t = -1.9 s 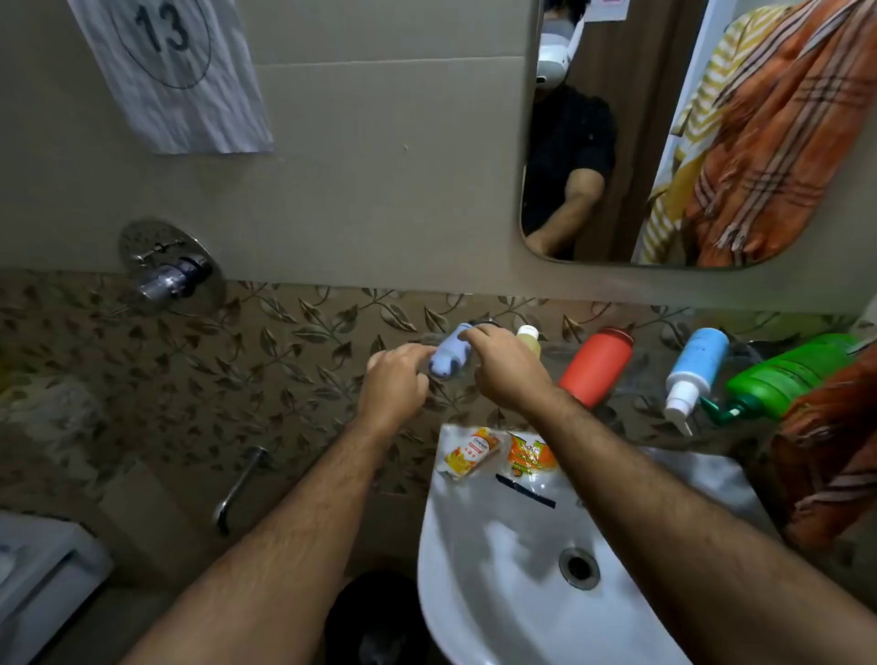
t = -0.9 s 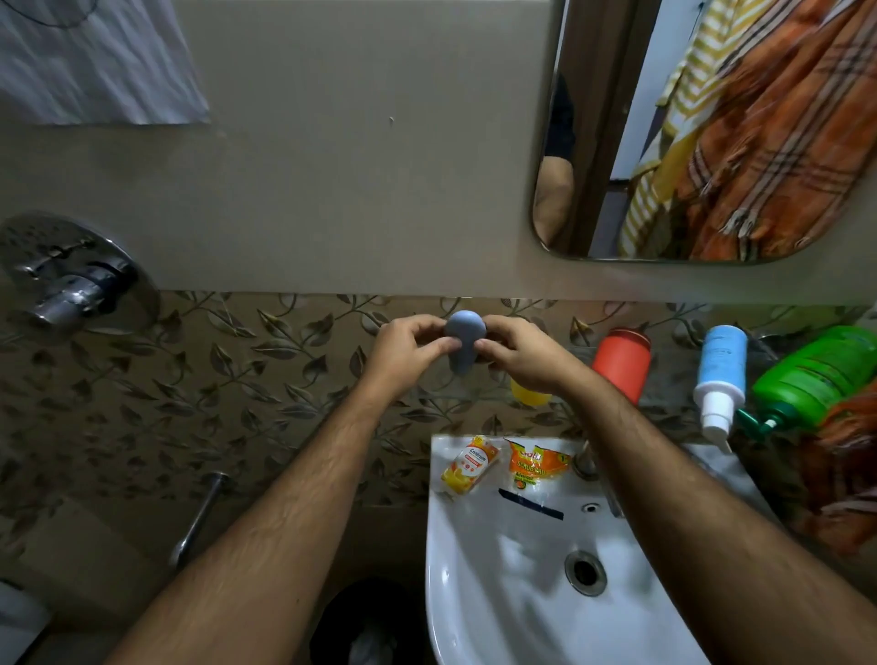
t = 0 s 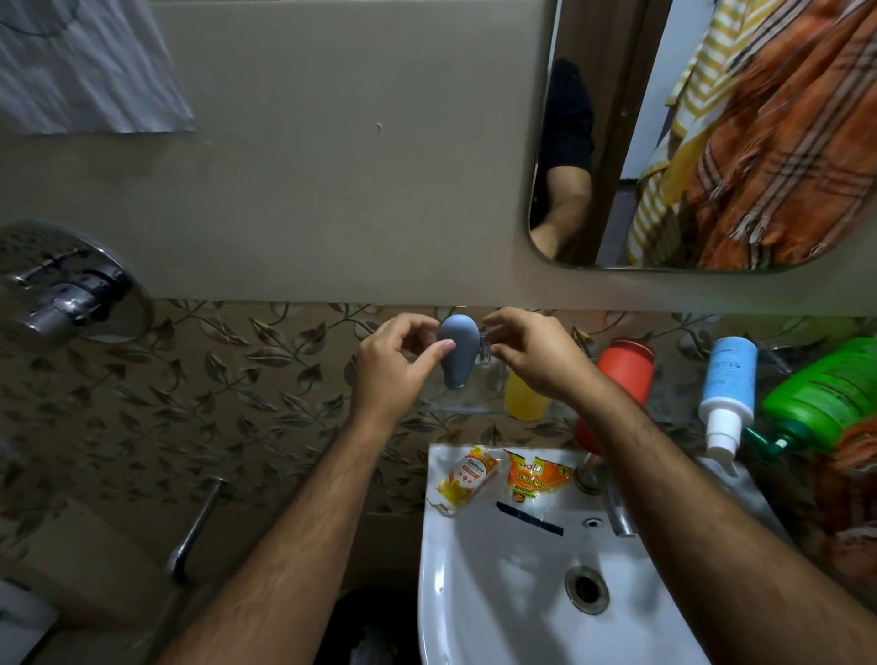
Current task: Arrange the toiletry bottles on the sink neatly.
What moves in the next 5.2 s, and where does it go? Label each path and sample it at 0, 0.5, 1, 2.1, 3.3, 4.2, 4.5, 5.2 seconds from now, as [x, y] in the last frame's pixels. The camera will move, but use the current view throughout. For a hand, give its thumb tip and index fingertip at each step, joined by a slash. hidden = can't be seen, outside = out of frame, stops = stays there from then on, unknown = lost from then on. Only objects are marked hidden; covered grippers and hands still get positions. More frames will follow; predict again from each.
small yellow squeeze bottle: [526, 394] [530, 385] [536, 376] [546, 348] stops
red shampoo bottle: [617, 389] [617, 389] [617, 389] [611, 402] [675, 319] [659, 316] stops
left hand: [446, 343]/[437, 327] [494, 405]/[516, 370] [512, 389]/[515, 357] [565, 393]/[560, 347] [674, 357]/[645, 285] [646, 352]/[629, 280] [696, 376]/[693, 338] [719, 409]/[723, 384]
right hand: [494, 345]/[483, 322] [565, 395]/[528, 351] [544, 393]/[532, 348] [594, 359]/[581, 318] [688, 315]/[666, 307] [670, 325]/[652, 297] [698, 346]/[693, 299] [750, 415]/[702, 370]

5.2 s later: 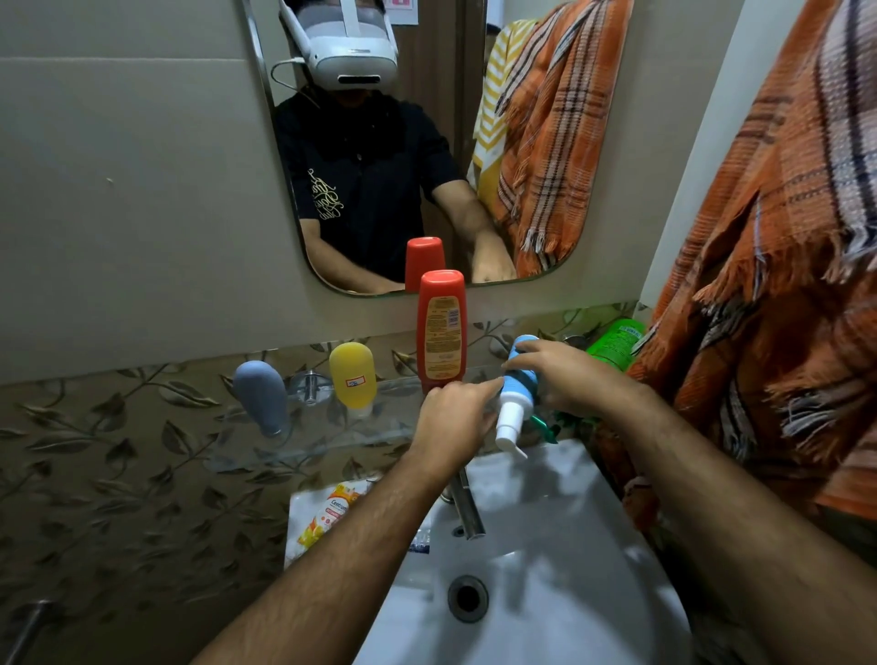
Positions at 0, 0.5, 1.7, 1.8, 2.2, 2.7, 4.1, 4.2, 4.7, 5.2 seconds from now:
light blue bottle with white pump: [518, 388] [519, 385] [523, 333] stops
green pump bottle: [607, 354] [607, 354] [607, 354] [607, 354] [607, 354] [595, 377] [626, 312] [626, 312] [620, 301] [625, 295]
left hand: [508, 403]/[511, 380] [504, 390]/[508, 378] [516, 371]/[500, 317] [518, 371]/[500, 316] [522, 370]/[498, 314] [555, 382]/[557, 367] [612, 355]/[597, 296] [609, 354]/[596, 295] [610, 351]/[582, 290] [641, 346]/[584, 296]
right hand: [539, 402]/[501, 369] [539, 400]/[509, 361] [520, 363]/[525, 317] [517, 364]/[526, 319] [519, 366]/[530, 319] [620, 397]/[589, 352] [636, 341]/[648, 296] [637, 352]/[642, 313] [630, 342]/[629, 310] [632, 332]/[634, 312]

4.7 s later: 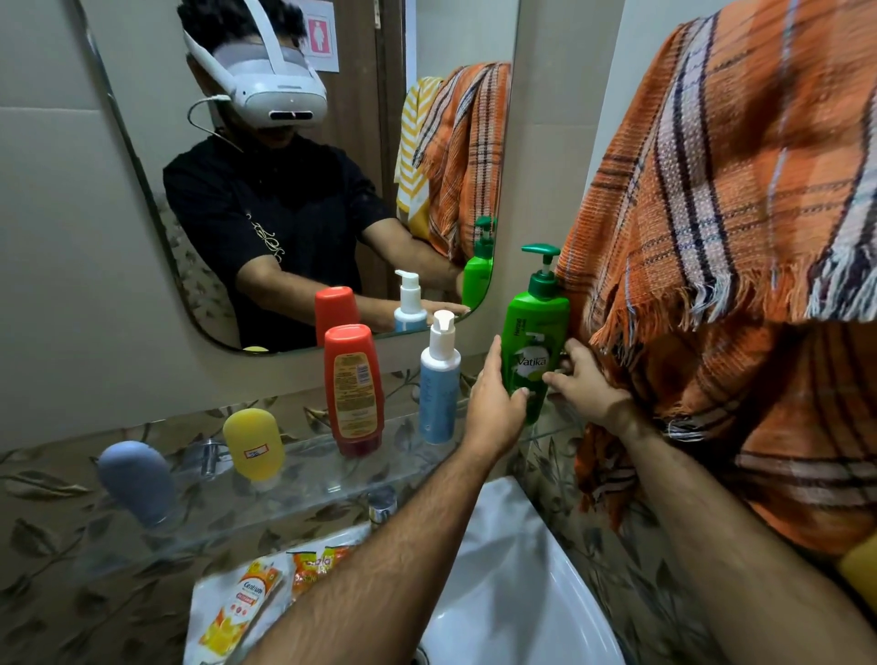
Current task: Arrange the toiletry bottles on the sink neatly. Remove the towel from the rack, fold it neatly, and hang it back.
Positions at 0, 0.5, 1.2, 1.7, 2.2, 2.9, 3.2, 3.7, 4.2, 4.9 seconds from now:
left hand: [525, 394]/[496, 334] [552, 390]/[497, 341] [565, 473]/[507, 393] outside/[474, 505] unknown
right hand: [546, 381]/[542, 350] [544, 373]/[547, 352] [531, 419]/[541, 383] outside/[660, 499] unknown

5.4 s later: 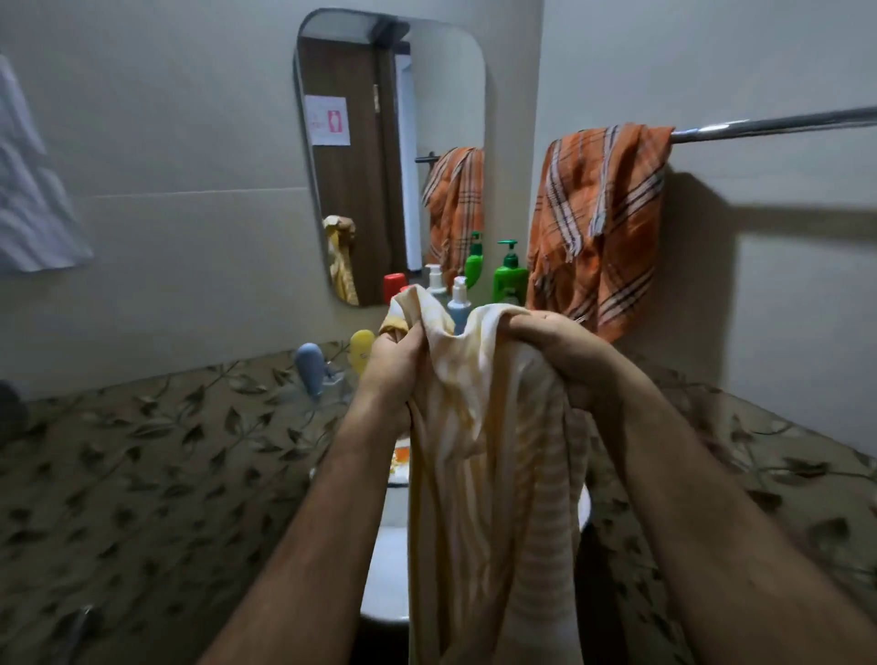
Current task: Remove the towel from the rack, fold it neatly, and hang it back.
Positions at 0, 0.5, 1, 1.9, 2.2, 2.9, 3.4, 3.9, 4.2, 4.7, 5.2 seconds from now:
yellow and white striped towel: [491, 473] [458, 490] [458, 555] [329, 645] [288, 658] outside [359, 645] [428, 612] [436, 603] [419, 606] [382, 637]
left hand: [432, 316]/[444, 325] [369, 343]/[377, 352] [271, 488]/[279, 490] outside/[22, 576] outside/[13, 550] outside [148, 611]/[169, 664] [314, 555]/[281, 551] [346, 542]/[330, 527] [316, 570]/[315, 550] [267, 629]/[225, 599]
right hand: [492, 324]/[474, 325] [449, 351]/[436, 350] [477, 415]/[433, 431] [343, 460]/[356, 512] [341, 503]/[344, 527] [329, 561]/[352, 561] [329, 492]/[332, 508] [347, 527]/[340, 538] [357, 535]/[354, 550] [348, 543]/[333, 560] [325, 542]/[330, 552]

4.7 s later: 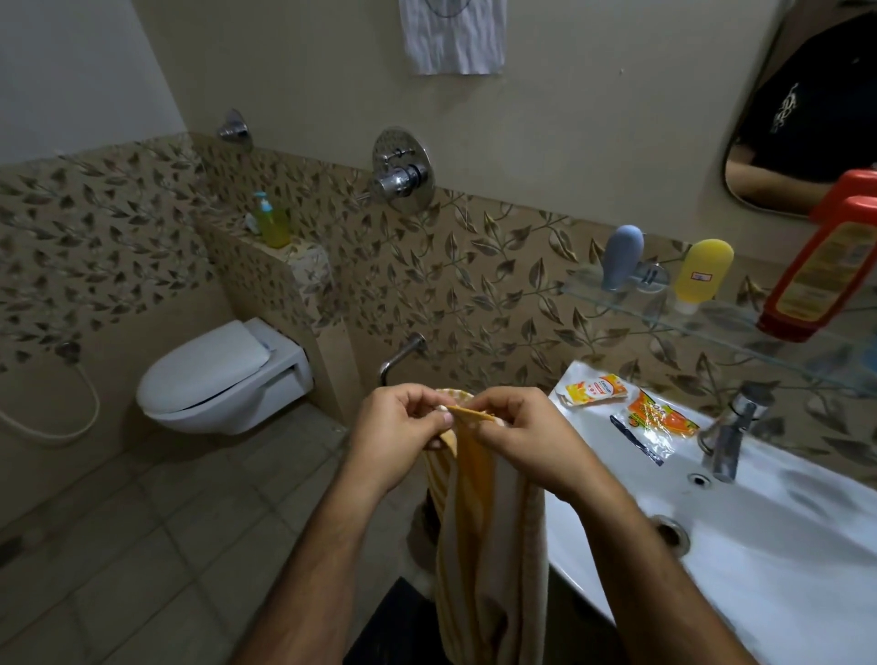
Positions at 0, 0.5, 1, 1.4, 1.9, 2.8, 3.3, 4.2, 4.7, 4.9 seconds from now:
yellow and white striped towel: [488, 532] [450, 511] [427, 529] [425, 508] [415, 519] [430, 514] [432, 527] [437, 503] [425, 514] [438, 512]
left hand: [447, 415]/[457, 402] [400, 417]/[398, 375] [417, 421]/[423, 411] [385, 410]/[387, 374] [410, 398]/[411, 389] [408, 392]/[411, 385] [445, 428]/[459, 387] [414, 407]/[404, 353] [416, 400]/[424, 392] [398, 395]/[402, 389]
right hand: [464, 419]/[454, 420] [466, 403]/[463, 414] [425, 423]/[441, 431] [459, 406]/[463, 416] [432, 411]/[443, 421] [464, 414]/[468, 425] [460, 394]/[465, 404] [469, 384]/[469, 394] [448, 414]/[459, 422] [478, 411]/[484, 424]

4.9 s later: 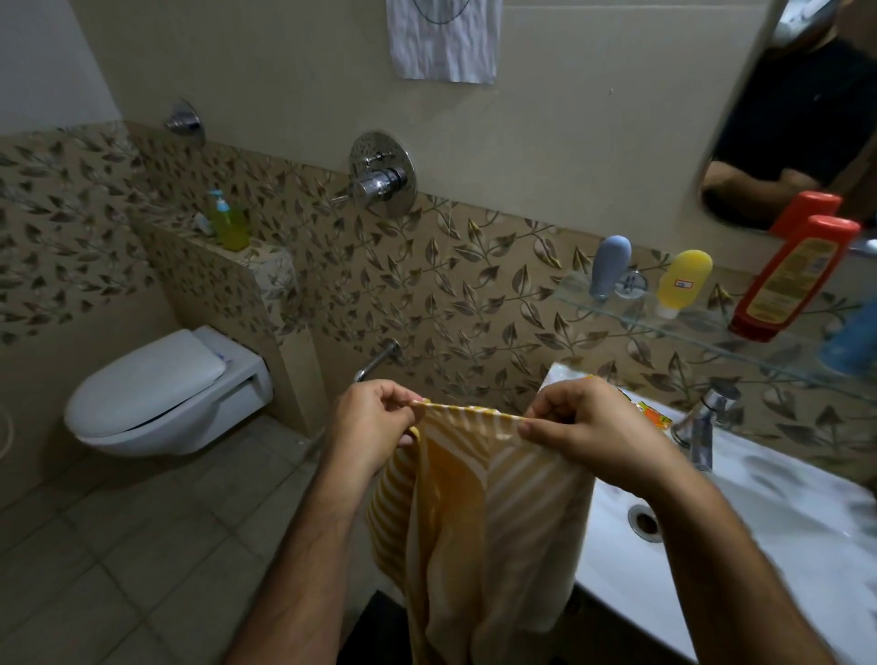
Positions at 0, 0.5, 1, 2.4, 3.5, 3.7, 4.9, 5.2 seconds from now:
yellow and white striped towel: [480, 528] [476, 554] [473, 536] [475, 530] [490, 527] [480, 527] [459, 537] [468, 537]
left hand: [419, 409]/[424, 403] [473, 437]/[487, 419] [431, 424]/[436, 412] [415, 408]/[427, 398] [465, 416]/[473, 410] [452, 419]/[458, 410] [462, 403]/[443, 383] [459, 399]/[463, 399]
right hand: [516, 423]/[524, 436] [473, 426]/[473, 428] [512, 414]/[520, 425] [502, 416]/[520, 426] [496, 415]/[509, 423] [517, 412]/[530, 419] [459, 411]/[464, 417] [460, 396]/[465, 407]

